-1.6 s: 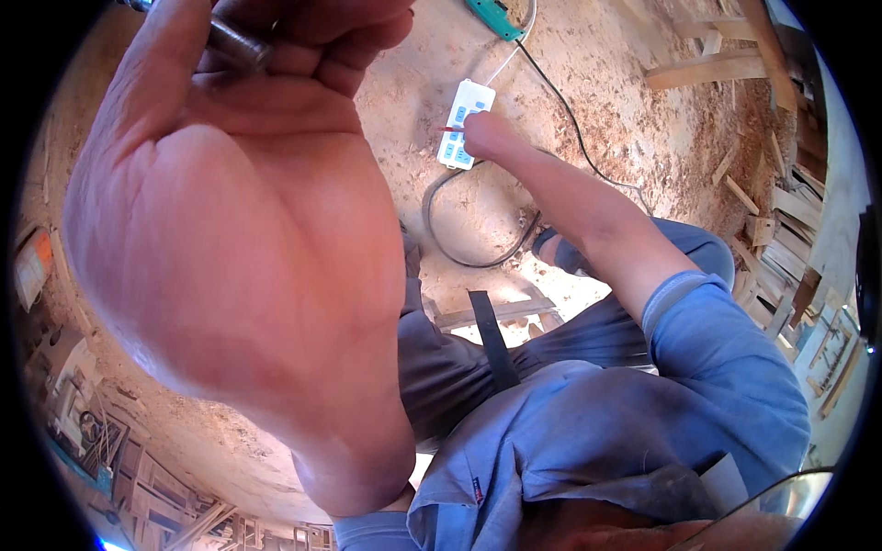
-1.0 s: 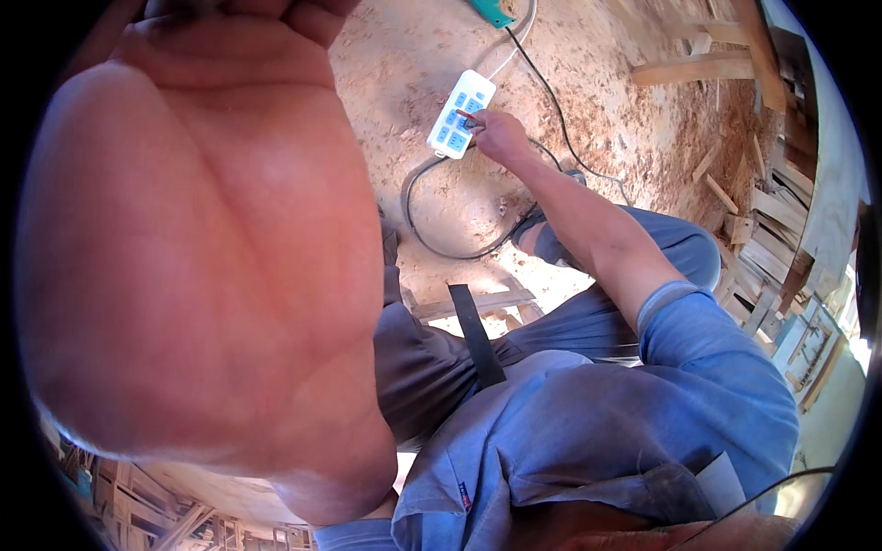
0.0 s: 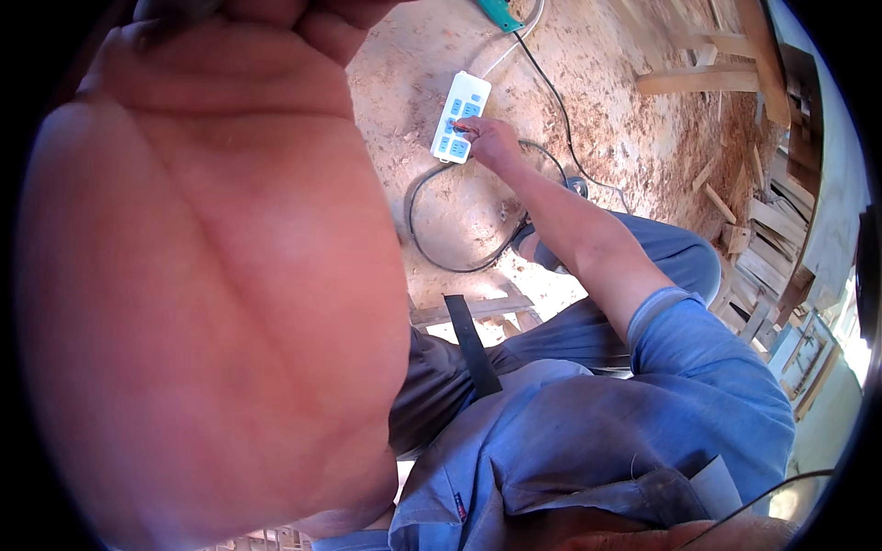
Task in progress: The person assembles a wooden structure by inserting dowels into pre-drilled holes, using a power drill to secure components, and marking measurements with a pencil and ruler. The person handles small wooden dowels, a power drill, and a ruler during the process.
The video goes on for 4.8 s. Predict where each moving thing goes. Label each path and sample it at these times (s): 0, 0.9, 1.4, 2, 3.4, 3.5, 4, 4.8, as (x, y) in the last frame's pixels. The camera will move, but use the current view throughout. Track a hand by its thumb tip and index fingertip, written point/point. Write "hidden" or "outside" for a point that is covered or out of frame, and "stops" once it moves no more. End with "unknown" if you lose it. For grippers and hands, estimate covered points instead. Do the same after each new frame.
metal twist drill bit: hidden hidden hidden outside (620, 53) (617, 59) (667, 112) outside
white power strip with blue sockets: (459, 117) (459, 115) (458, 115) (446, 108) (659, 153) (655, 155) (680, 165) outside
red pencil: (464, 129) (432, 140) (426, 136) (448, 105) (665, 220) (664, 218) (677, 309) (640, 168)
black power plug with cord: (463, 128) hidden hidden (453, 112) (679, 171) (677, 173) (682, 242) (626, 165)
right hand: (466, 136)/(457, 125) (456, 140)/(454, 136) (450, 136)/(450, 133) (464, 116)/(453, 108) (675, 201)/(691, 178) (674, 201)/(689, 177) (667, 267)/(703, 252) (624, 185)/(628, 163)

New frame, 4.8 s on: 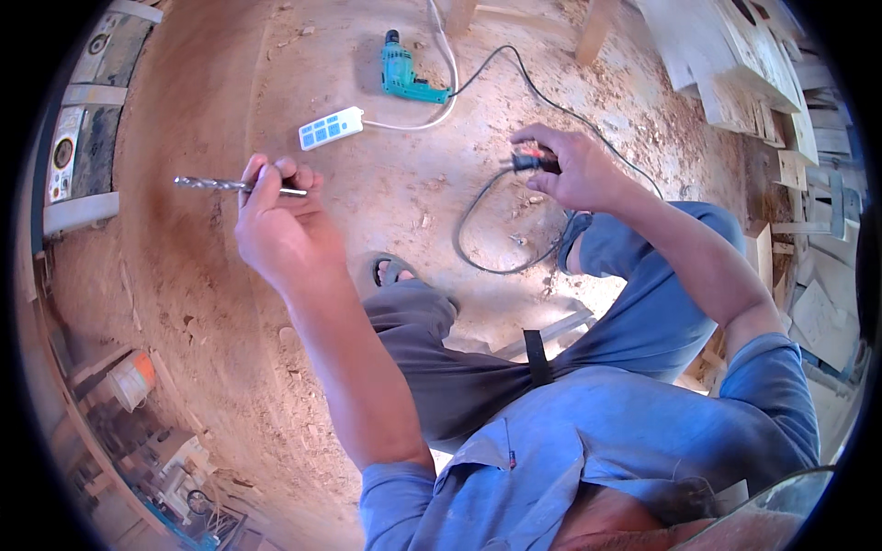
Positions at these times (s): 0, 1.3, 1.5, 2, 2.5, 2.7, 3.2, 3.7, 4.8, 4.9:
metal twist drill bit: (237, 186) (221, 210) (258, 174) (434, 150) (412, 153) (394, 137) (376, 110) (355, 79) (360, 96) (363, 98)
white power strip with blue sockets: (331, 128) (368, 139) (426, 145) (527, 181) (506, 200) (476, 203) (422, 205) (419, 192) (421, 181) (424, 184)
red pencil: (539, 154) (431, 101) (464, 73) outside outside (555, 11) (517, 182) (509, 224) (496, 211) (498, 203)
black power plug with cord: (525, 161) (437, 104) (453, 82) outside outside outside (496, 159) (498, 209) (490, 196) (481, 202)
left hand: (265, 166)/(266, 157) (236, 181)/(237, 158) (280, 152)/(287, 133) (443, 136)/(489, 121) (422, 144)/(480, 129) (410, 142)/(471, 119) (362, 133)/(438, 96) (361, 112)/(449, 86) (389, 123)/(438, 96) (383, 121)/(438, 101)
right hand: (534, 178)/(527, 158) (432, 114)/(428, 108) (441, 92)/(448, 91) outside outside (524, 19)/outside (542, 186)/(503, 156) (516, 223)/(513, 207) (505, 226)/(518, 223) (502, 226)/(508, 213)

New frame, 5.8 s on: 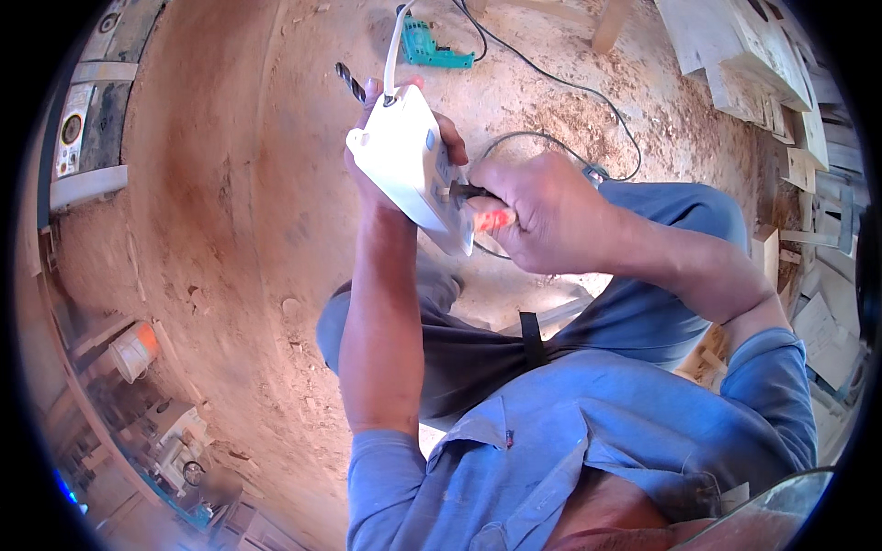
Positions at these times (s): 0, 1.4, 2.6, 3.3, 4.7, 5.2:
metal twist drill bit: (354, 87) (248, 167) (459, 304) (501, 236) (276, 280) (331, 260)
white power strip with blue sockets: (413, 168) (476, 197) (440, 198) stops
red pencil: (493, 219) (446, 201) (580, 420) (543, 355) hidden hidden
black power plug with cord: (464, 191) (454, 206) hidden hidden (429, 205) (429, 205)
left hand: (362, 94)/(421, 82) (237, 136)/(269, 112) (473, 298)/(491, 257) (534, 240)/(535, 203) (293, 237)/(309, 231) (328, 243)/(350, 223)
right hand: (485, 212)/(477, 191) (455, 212)/(454, 207) (594, 445)/(549, 435) (548, 384)/(532, 371) unknown

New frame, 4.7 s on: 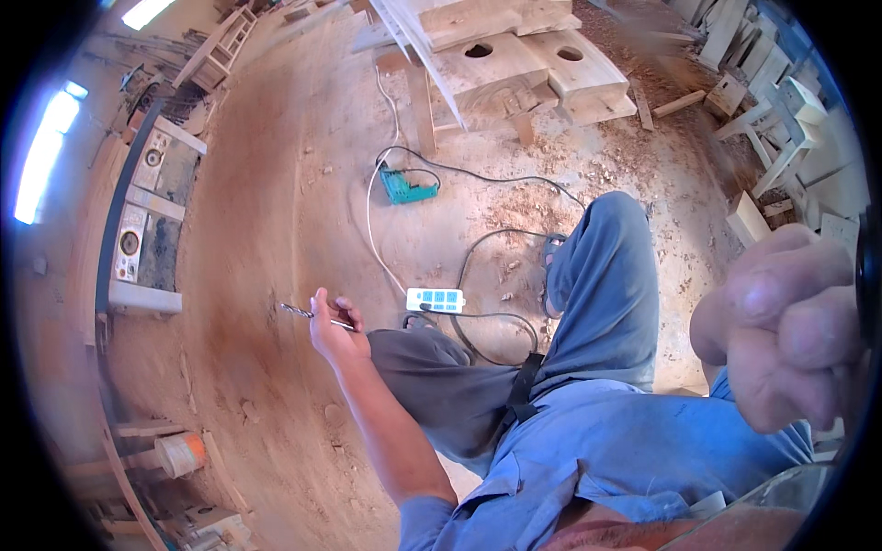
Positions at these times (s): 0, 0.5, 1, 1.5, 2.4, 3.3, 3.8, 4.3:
metal twist drill bit: (313, 315) (345, 300) (313, 272) (284, 262) (307, 260) hidden hidden (416, 288)
red pencil: hidden (776, 211) (498, 260) (439, 206) (435, 176) (478, 292) (523, 424) hidden
teal electric drill: (402, 187) (402, 187) (402, 187) (402, 187) (400, 207) (371, 416) (406, 453) (547, 336)
left hand: (324, 288)/(334, 288) (341, 286)/(355, 279) (298, 261)/(312, 253) (282, 267)/(296, 253) (296, 256)/(311, 246) (326, 366)/(319, 343) (374, 409)/(358, 400) (420, 280)/(448, 262)
right hand: (778, 337)/(815, 324) (677, 194)/(680, 191) (489, 275)/(499, 280) (449, 199)/(441, 186) (428, 198)/(425, 191) (499, 425)/(463, 382) (498, 463)/(458, 435) (593, 393)/(557, 341)

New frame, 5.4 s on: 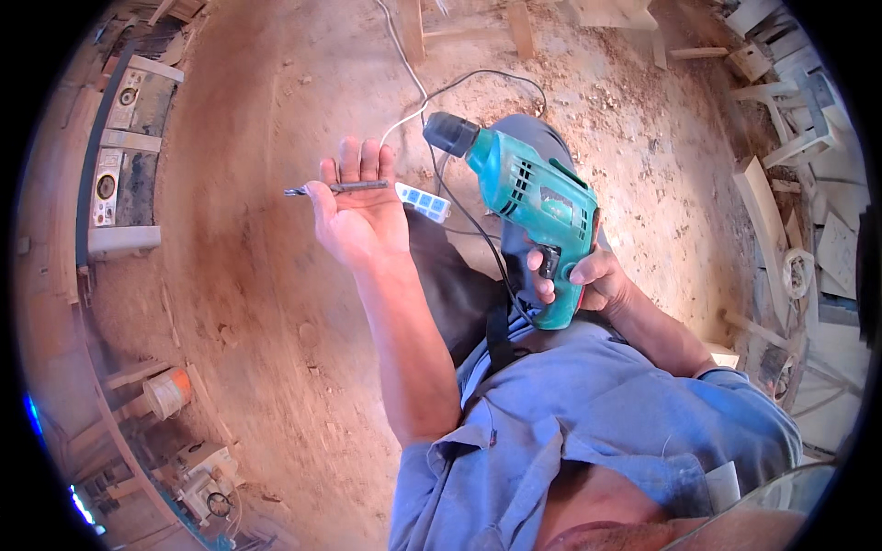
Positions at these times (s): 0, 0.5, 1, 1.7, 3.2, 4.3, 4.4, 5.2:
metal twist drill bit: (338, 187) (315, 175) (316, 174) (345, 143) (339, 150) (342, 162) (342, 162) (345, 177)
red pencil: (580, 299) hidden hidden hidden (569, 315) hidden hidden hidden
teal electric drill: (535, 197) (515, 215) (516, 215) (518, 214) (509, 229) (498, 243) (498, 244) (493, 235)
left hand: (306, 184)/(331, 161) (284, 173)/(314, 137) (294, 171)/(326, 131) (439, 175)/(398, 132) (437, 142)/(432, 146) (408, 144)/(404, 139) (407, 144)/(403, 139) (397, 160)/(410, 166)
right hand: (583, 281)/(533, 235) (589, 296)/(523, 258) (589, 296)/(522, 258) (590, 296)/(525, 259) (572, 305)/(515, 264) (556, 324)/(511, 277) (556, 323)/(511, 277) (540, 311)/(504, 261)

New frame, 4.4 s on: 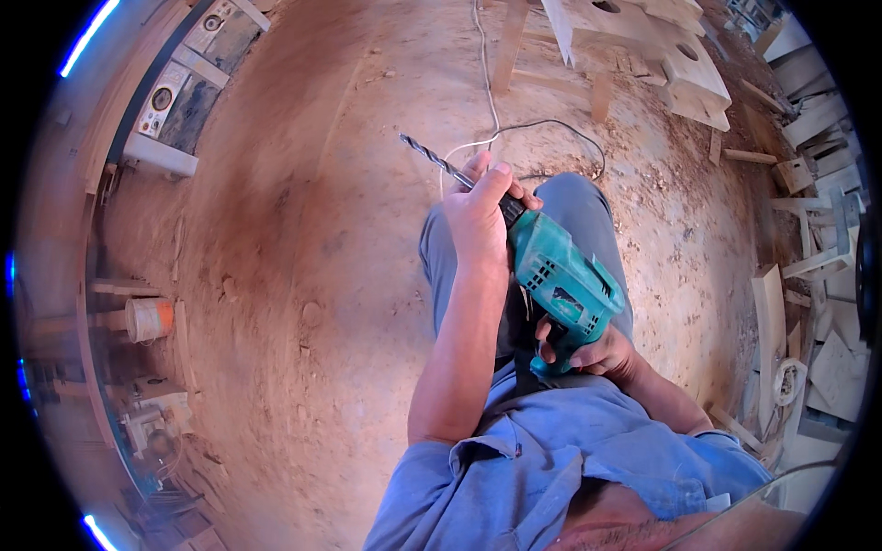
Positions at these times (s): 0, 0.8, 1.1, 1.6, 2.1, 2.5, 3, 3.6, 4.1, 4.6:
metal twist drill bit: (437, 160) (430, 174) (483, 186) (526, 129) (529, 177) (569, 210) (588, 204) (594, 225) (596, 219) (600, 211)
red pencil: hidden hidden (607, 318) (639, 288) (760, 324) (747, 309) (723, 295) (678, 337) (663, 320) (692, 300)
teal electric drill: (562, 277) (531, 266) (551, 275) (569, 228) (536, 259) (530, 272) (551, 254) (585, 275) (580, 277) (581, 268)
left hand: (503, 166)/(498, 160) (477, 177)/(486, 187) (540, 232)/(549, 232) (580, 182)/(579, 186) (559, 230)/(548, 229) (553, 257)/(547, 249) (566, 253)/(562, 252) (587, 277)/(586, 280) (590, 241)/(590, 231) (549, 72)/(537, 70)
right hand: (579, 364)/(548, 313) (563, 352)/(543, 298) (571, 354)/(558, 309) (630, 278)/(615, 269) (756, 308)/(741, 288) (746, 289)/(731, 271) (725, 279)/(710, 266) (671, 320)/(662, 314) (652, 309)/(634, 304) (683, 281)/(664, 275)

